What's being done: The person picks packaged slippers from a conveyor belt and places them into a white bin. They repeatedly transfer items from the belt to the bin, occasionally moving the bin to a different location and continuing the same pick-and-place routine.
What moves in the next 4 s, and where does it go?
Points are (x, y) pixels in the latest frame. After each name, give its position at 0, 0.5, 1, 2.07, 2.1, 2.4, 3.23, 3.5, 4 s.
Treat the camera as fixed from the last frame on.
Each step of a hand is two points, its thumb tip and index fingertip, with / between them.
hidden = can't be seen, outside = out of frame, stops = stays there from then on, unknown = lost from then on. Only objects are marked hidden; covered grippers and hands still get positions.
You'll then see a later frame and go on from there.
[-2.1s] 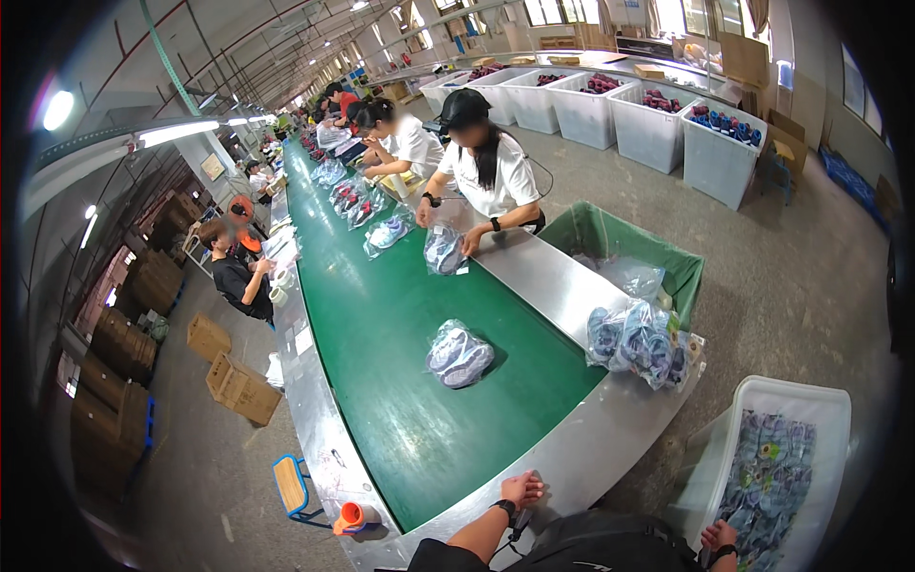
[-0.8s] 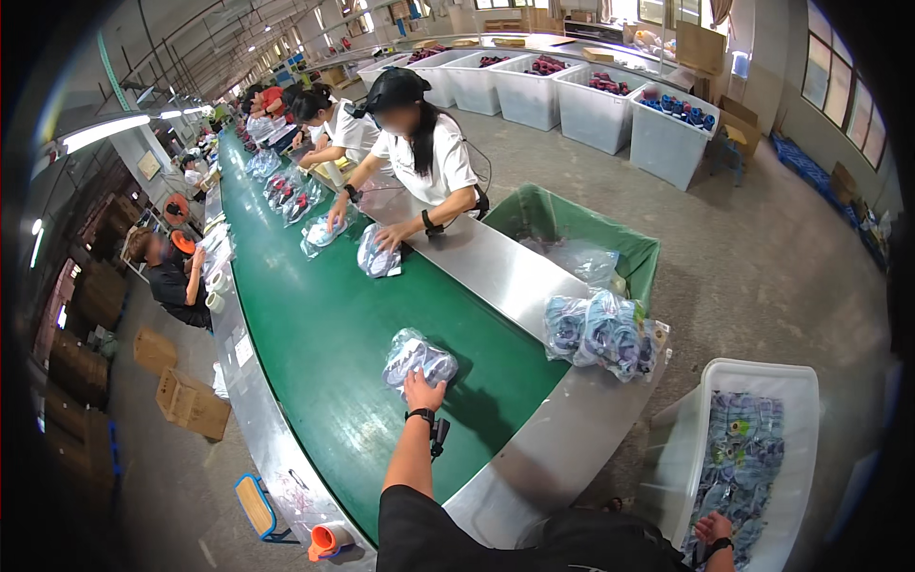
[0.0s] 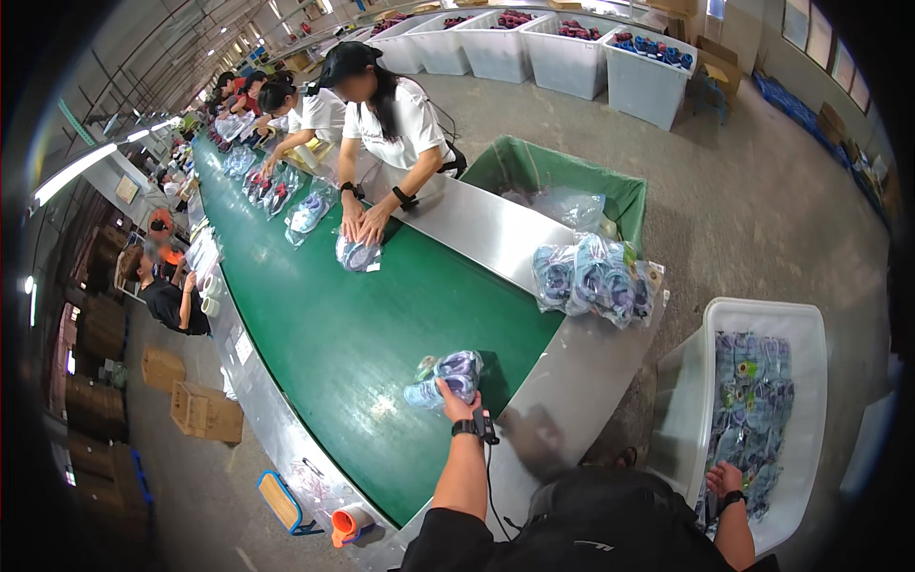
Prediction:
bagged blue-purple slippers: (446, 380) (469, 374) (631, 421) (755, 410) (752, 408) (740, 410) stops
bagged blue-purple slippers: (357, 250) (357, 250) (357, 250) (357, 250) (357, 250) (357, 250) (357, 250) (357, 250) (410, 295)
left hand: (437, 380)/(450, 386) (444, 383)/(459, 378) (624, 396)/(633, 400) (565, 434)/(555, 431) (559, 437)/(549, 434) (530, 455)/(520, 453) (453, 364)/(445, 364) (430, 325)/(410, 311) (426, 317)/(414, 296)
right hand: (724, 462)/(719, 464) (718, 461)/(713, 462) (720, 417)/(699, 416) (755, 444)/(749, 447) (750, 445)/(745, 449) (723, 463)/(719, 467) (727, 470)/(721, 472) (738, 471)/(733, 475) (740, 460)/(738, 463)

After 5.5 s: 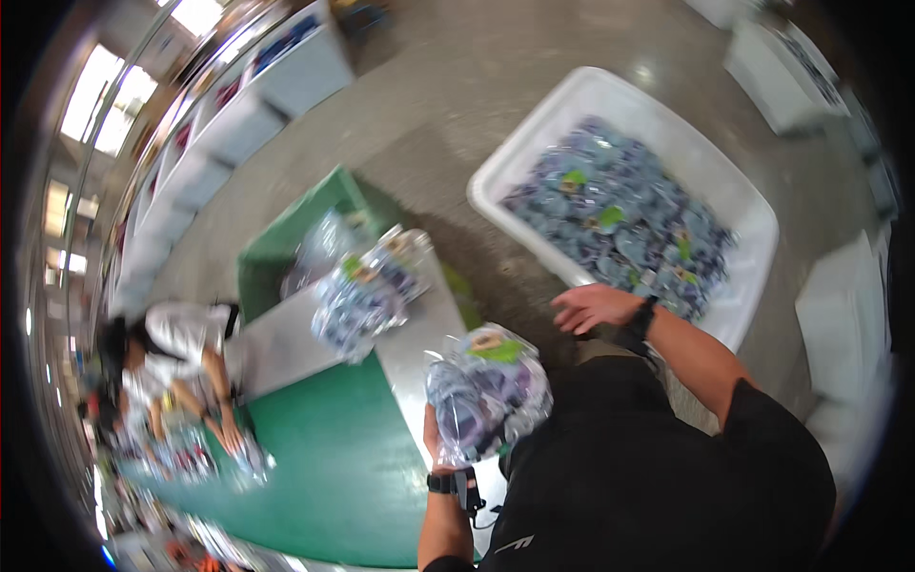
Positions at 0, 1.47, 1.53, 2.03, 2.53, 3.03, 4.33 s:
bagged blue-purple slippers: (488, 393) (644, 245) (644, 245) (644, 245) hidden hidden hidden
left hand: (421, 401)/(453, 382) (475, 439)/(478, 438) (476, 441)/(478, 440) (459, 447)/(463, 446) (461, 432)/(468, 431) (454, 427)/(465, 424) (451, 430)/(463, 427)
right hand: (572, 294)/(560, 304) (618, 284)/(621, 290) (623, 287)/(626, 295) (659, 315)/(656, 318) (649, 307)/(649, 308) (616, 275)/(618, 279) (610, 288)/(611, 290)

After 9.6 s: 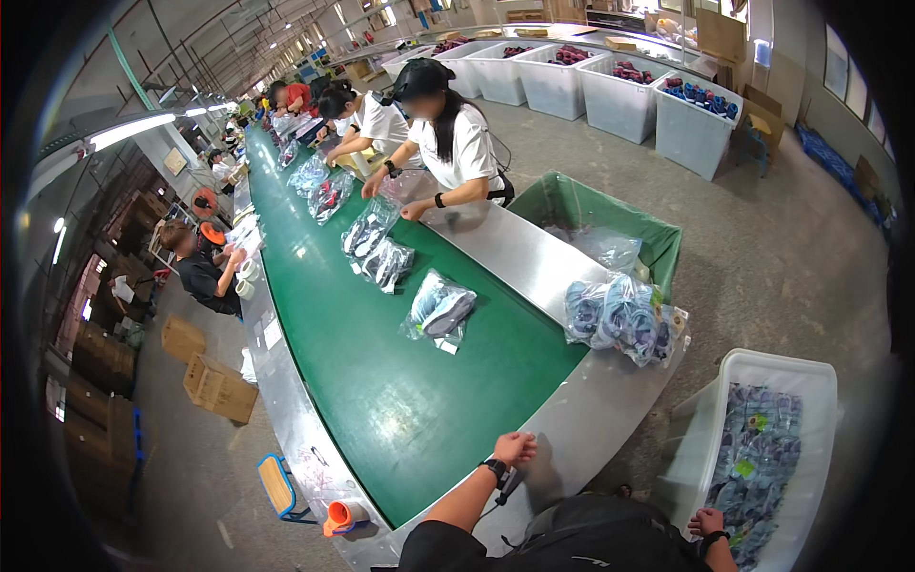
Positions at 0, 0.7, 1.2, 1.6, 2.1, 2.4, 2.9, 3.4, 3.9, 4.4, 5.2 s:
bagged blue-purple slippers: (439, 310) (439, 310) (448, 260) (484, 297) (518, 328) (594, 361) (790, 500) (803, 530) (785, 519) (793, 527) (790, 497)
left hand: (530, 433)/(532, 439) (471, 338)/(452, 327) (479, 344)/(455, 325) (506, 370)/(485, 363) (463, 363)/(481, 359) (491, 376)/(517, 374) (645, 440)/(653, 454) (725, 482)/(716, 497) (666, 456)/(661, 456) (553, 472)/(542, 470) (551, 492)/(545, 491)
right hand: (700, 514)/(698, 511) (705, 522)/(704, 519) (708, 525)/(708, 521) (706, 520)/(706, 516) (700, 528)/(700, 525) (698, 513)/(697, 510) (728, 452)/(710, 447) (729, 501)/(718, 495) (731, 534)/(724, 535) (763, 542)/(757, 545) outside

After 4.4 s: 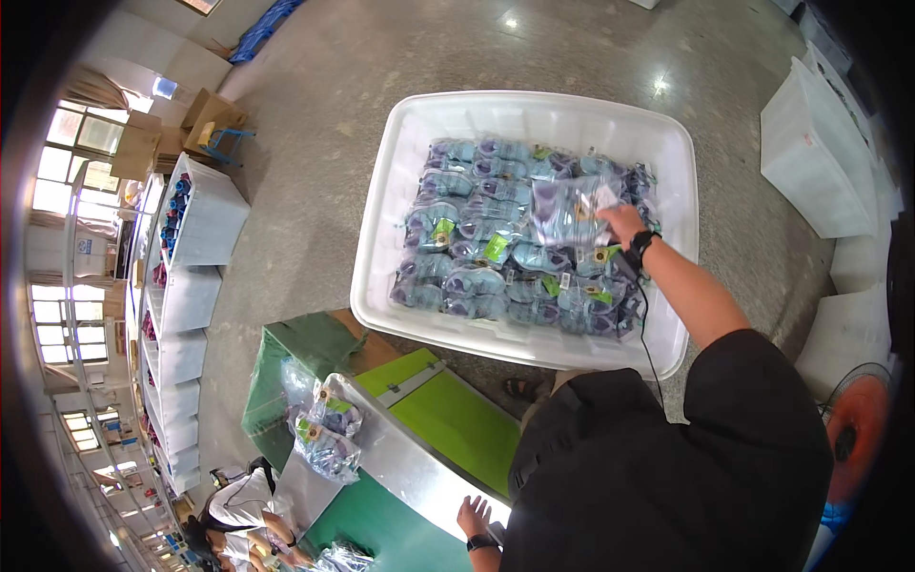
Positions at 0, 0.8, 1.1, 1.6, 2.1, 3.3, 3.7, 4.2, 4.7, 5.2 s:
bagged blue-purple slippers: (575, 210) (542, 201) stops
bagged black-red slippers: (347, 558) (347, 558) (347, 558) (347, 558) (347, 558) (368, 530) (370, 534) (399, 526) (458, 512) hidden
left hand: (466, 498)/(470, 496) (488, 494)/(492, 491) (480, 480)/(483, 476) (464, 505)/(468, 500) (414, 533)/(418, 531) (373, 533)/(376, 523) (386, 546)/(379, 536) (410, 547)/(412, 526) (414, 532)/(402, 532) (424, 373)/(422, 368)
right hand: (600, 213)/(603, 218) (626, 305)/(633, 311) (622, 285)/(625, 286) (565, 282)/(566, 283) (540, 306)/(544, 307) (539, 347)/(538, 339) (548, 360)/(548, 350) (549, 369)/(552, 360) (602, 358)/(604, 361) (660, 358)/(665, 365)

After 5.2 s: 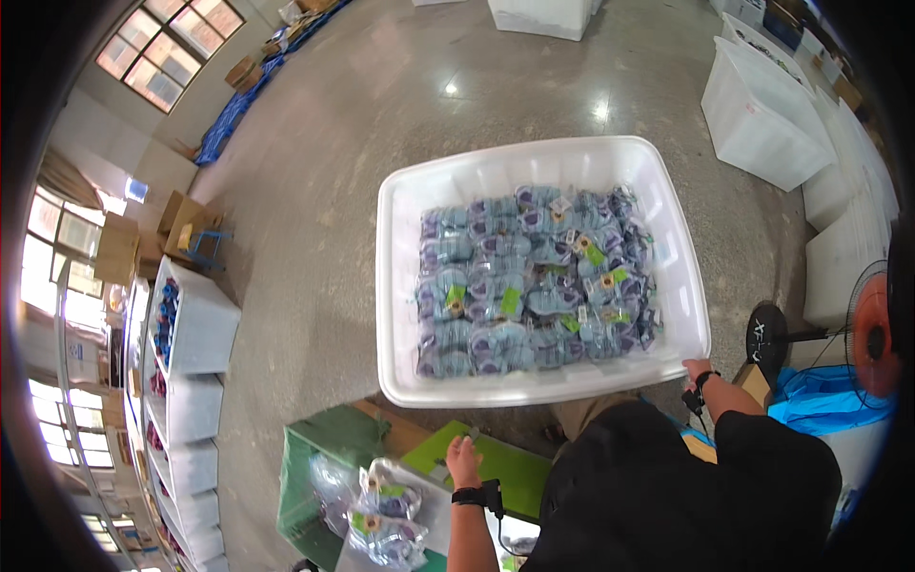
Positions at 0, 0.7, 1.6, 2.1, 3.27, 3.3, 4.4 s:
bagged blue-purple slippers: (559, 232) (574, 224) (573, 226) (580, 218) hidden hidden hidden
empty white plastic bin: (762, 117) (762, 117) (762, 117) (762, 117) (762, 117) (762, 117) (855, 232)
left hand: (467, 441)/(463, 438) (455, 407)/(469, 413) (454, 383)/(466, 384) (476, 370)/(477, 367) (758, 256)/(750, 260) (762, 247)/(754, 251) (779, 80)/(773, 86)
right hand: (684, 360)/(690, 365) (704, 371)/(698, 383) (690, 358)/(690, 369) (679, 356)/(672, 364) (819, 329)/(811, 331) (821, 325)/(813, 327) (850, 229)/(844, 229)

